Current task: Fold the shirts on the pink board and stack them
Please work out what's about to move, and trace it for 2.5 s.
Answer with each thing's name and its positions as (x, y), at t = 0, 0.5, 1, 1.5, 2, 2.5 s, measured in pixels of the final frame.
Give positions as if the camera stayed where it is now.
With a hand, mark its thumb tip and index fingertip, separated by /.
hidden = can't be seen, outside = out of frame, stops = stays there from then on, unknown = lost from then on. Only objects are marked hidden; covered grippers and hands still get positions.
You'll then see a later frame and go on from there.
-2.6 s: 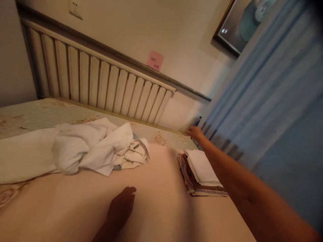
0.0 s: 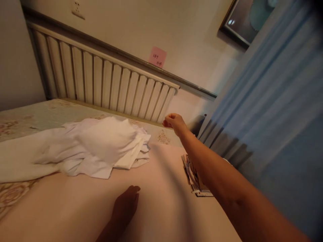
white folded shirt: hidden hidden (207, 161) (109, 124) (95, 133) (95, 133)
cream white garment: hidden hidden hidden (208, 172) (204, 156) (202, 145)

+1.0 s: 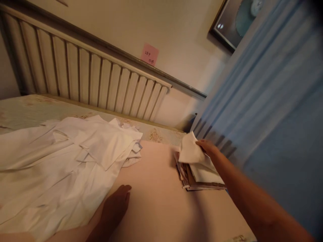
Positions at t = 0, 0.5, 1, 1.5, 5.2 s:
white folded shirt: (196, 157) (97, 122) (81, 132) (81, 132) hidden
cream white garment: hidden (196, 168) (193, 153) (191, 142) (132, 162)
right hand: (193, 140)/(194, 142) (162, 114)/(163, 113) unknown

